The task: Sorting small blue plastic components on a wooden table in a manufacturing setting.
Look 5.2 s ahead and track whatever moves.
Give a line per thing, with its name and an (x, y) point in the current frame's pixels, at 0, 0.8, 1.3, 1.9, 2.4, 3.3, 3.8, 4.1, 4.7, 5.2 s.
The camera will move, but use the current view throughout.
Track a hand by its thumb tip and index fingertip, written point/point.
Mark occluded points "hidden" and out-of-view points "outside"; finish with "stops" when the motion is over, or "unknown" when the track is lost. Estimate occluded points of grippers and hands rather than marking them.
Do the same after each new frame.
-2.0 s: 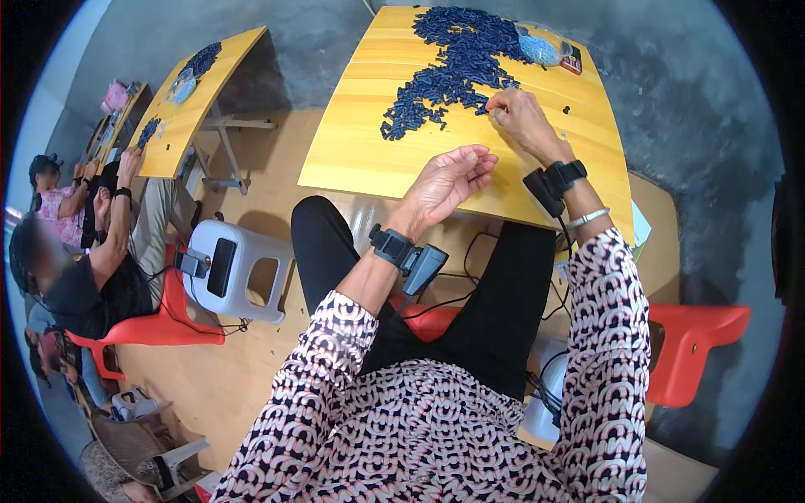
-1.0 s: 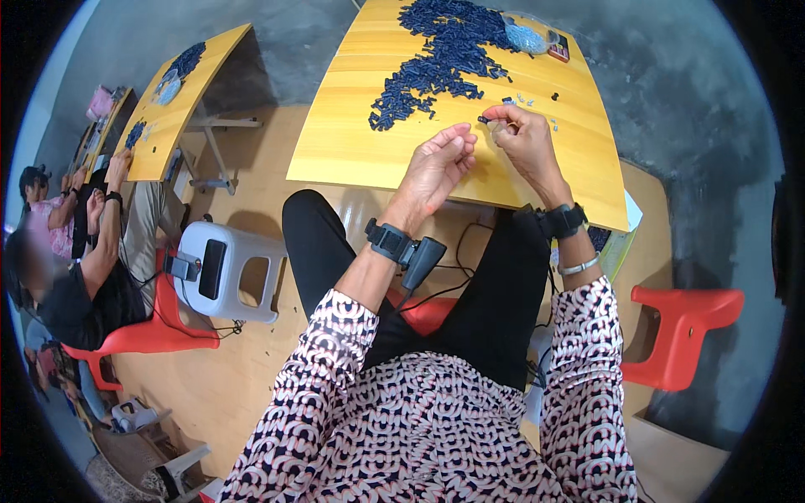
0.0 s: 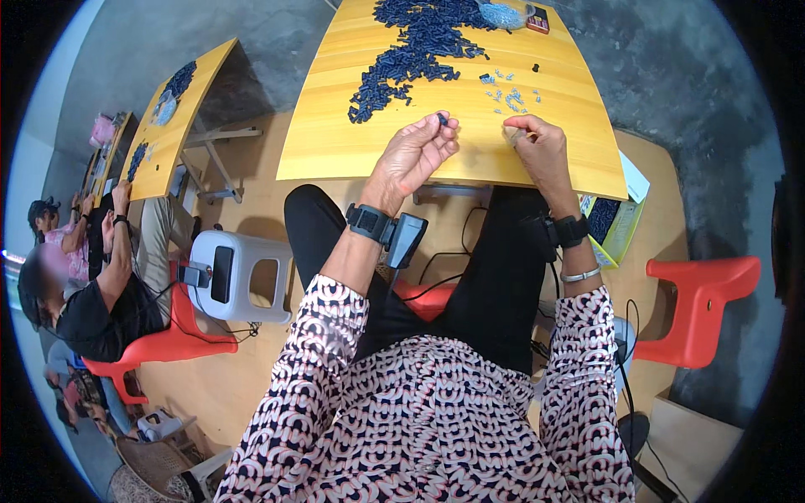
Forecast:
dark blue plastic housing: (443, 119) (433, 115) (444, 134) (429, 150) (437, 149) (463, 148) (457, 104) (459, 108) (462, 110) (459, 115)
left hand: (435, 116)/(447, 118) (426, 112)/(435, 114) (435, 131)/(451, 128) (418, 144)/(430, 147) (429, 139)/(436, 138) (460, 134)/(467, 143) (452, 103)/(462, 106) (449, 102)/(461, 110) (451, 106)/(462, 109) (451, 111)/(459, 112)
right hand: (511, 129)/(510, 125) (533, 121)/(531, 116) (534, 121)/(533, 116) (544, 121)/(540, 117) (476, 135)/(473, 124) (481, 156)/(475, 141) (524, 56)/(520, 53) (527, 13)/(529, 10) (510, 26)/(509, 10) (508, 27)/(504, 11)

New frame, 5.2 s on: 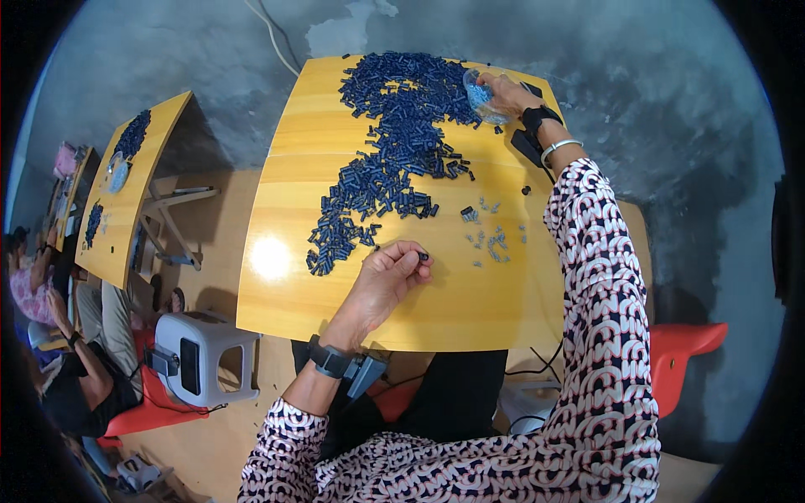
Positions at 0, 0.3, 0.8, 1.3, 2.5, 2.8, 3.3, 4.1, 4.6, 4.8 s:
dark blue plastic housing: (423, 257) (422, 255) (423, 253) (425, 249) (420, 236) stops
handful of light blue plastic inserts: hidden hidden (494, 93) (519, 88) (504, 192) (501, 195) (494, 198) (496, 209) stops
left hand: (415, 253)/(423, 252) (414, 251)/(423, 251) (413, 249)/(423, 249) (414, 245)/(425, 247) (412, 232)/(422, 238) stops
right hand: (486, 108)/(485, 86) (488, 107)/(484, 90) (493, 95)/(489, 91) (512, 73)/(503, 73) (495, 200)/(492, 197) (505, 205)/(493, 192) (506, 206)/(494, 191) (496, 268)/(535, 218) (496, 234)/(517, 189) (498, 219)/(513, 182)

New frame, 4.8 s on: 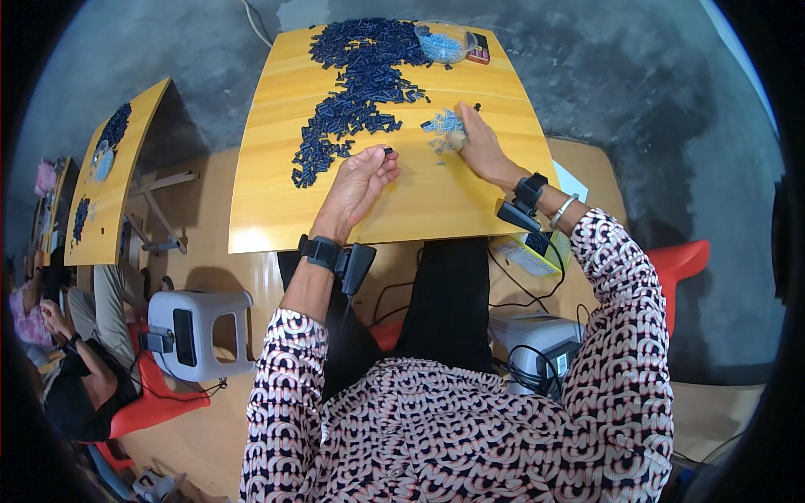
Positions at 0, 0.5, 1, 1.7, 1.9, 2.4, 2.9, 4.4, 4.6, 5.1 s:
handful of light blue plastic inserts: hidden hidden hidden hidden hidden hidden (426, 37) (453, 30) (472, 37) (472, 106)
right hand: (456, 139)/(465, 106) (490, 138)/(490, 144) (491, 124)/(488, 127) (449, 38)/(447, 27) (436, 41)/(433, 28) (438, 45)/(437, 38) (441, 46)/(438, 40) (444, 29)/(440, 25) (466, 32)/(459, 33) (467, 113)/(462, 113)

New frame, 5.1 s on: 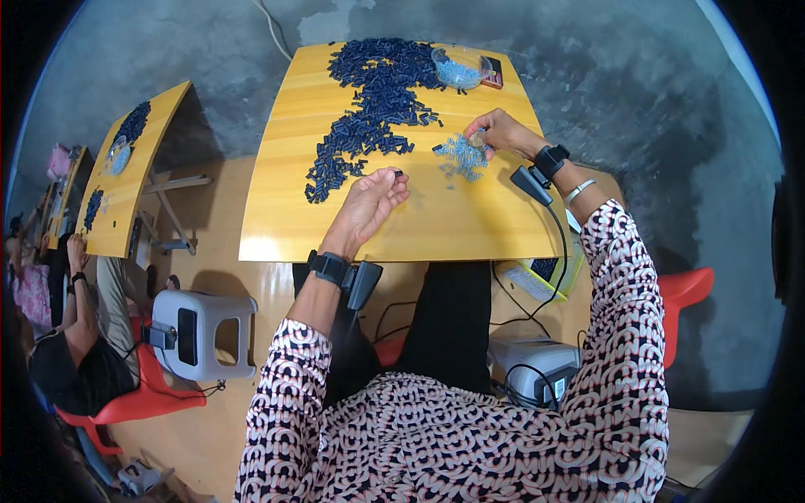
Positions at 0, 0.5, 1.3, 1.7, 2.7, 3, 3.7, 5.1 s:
right hand: (474, 140)/(470, 139) (477, 144)/(471, 141) (545, 118)/(540, 116) (527, 138)/(519, 131) (526, 126)/(518, 119) (541, 136)/(531, 130) (559, 150)/(541, 147) (543, 181)/(535, 180)

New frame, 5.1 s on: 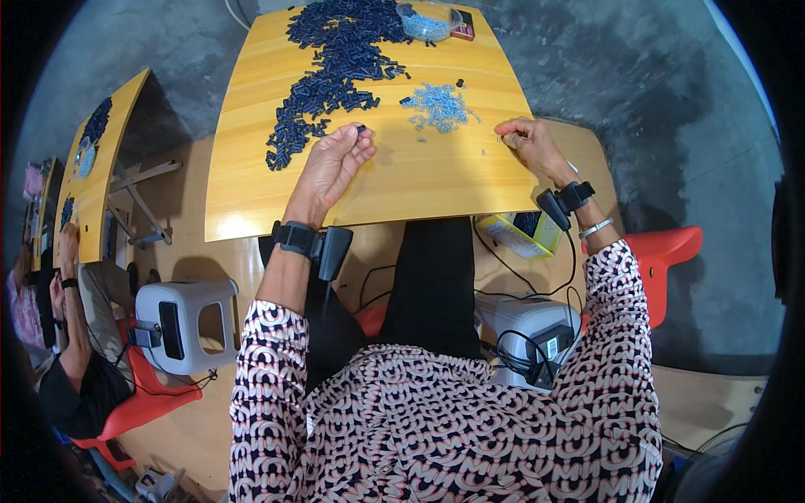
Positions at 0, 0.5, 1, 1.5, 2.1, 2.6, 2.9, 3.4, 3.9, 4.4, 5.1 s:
dark blue plastic housing: (361, 128) (360, 128) (366, 128) (369, 134) (344, 176) (357, 190) (365, 199) (364, 208) stops
tiny light blue plastic insert: (499, 137) hidden hidden hidden (356, 177) (368, 194) (374, 200) (374, 210) stops
left hand: (352, 128)/(363, 130) (353, 128)/(362, 129) (357, 129)/(364, 126) (361, 134)/(368, 129) (334, 174)/(341, 167) unknown
right hand: (510, 137)/(502, 136) (511, 138)/(502, 136) (514, 131)/(510, 132) (412, 143)/(412, 128) (375, 179)/(368, 158) (387, 197)/(378, 173) (392, 203)/(380, 180) (392, 211)/(378, 188) (395, 215)/(381, 191) (393, 217)/(382, 196) (393, 219)/(384, 209)

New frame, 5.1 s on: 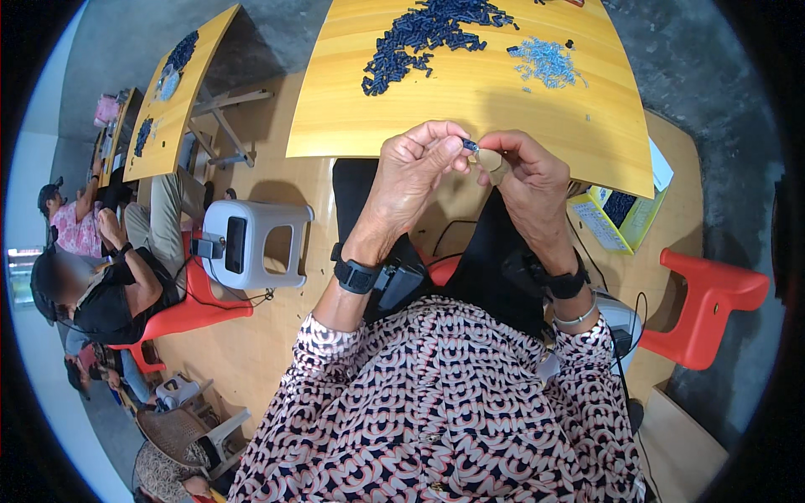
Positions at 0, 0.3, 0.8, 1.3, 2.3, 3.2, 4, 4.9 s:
dark blue plastic housing: (469, 146) (472, 150) (471, 156) (476, 156) (478, 163) (467, 154) (472, 165) (435, 122)
left hand: (453, 140)/(463, 137) (464, 149)/(469, 143) (464, 154)/(469, 151) (461, 151)/(473, 147) (470, 160)/(478, 158) (458, 156)/(467, 147) (468, 169)/(475, 159) (428, 123)/(437, 117)
right hand: (493, 160)/(485, 146) (494, 166)/(489, 149) (503, 167)/(489, 143) (492, 160)/(482, 150) (490, 163)/(482, 161) (484, 163)/(472, 151) (485, 173)/(476, 163) (444, 71)/(439, 70)

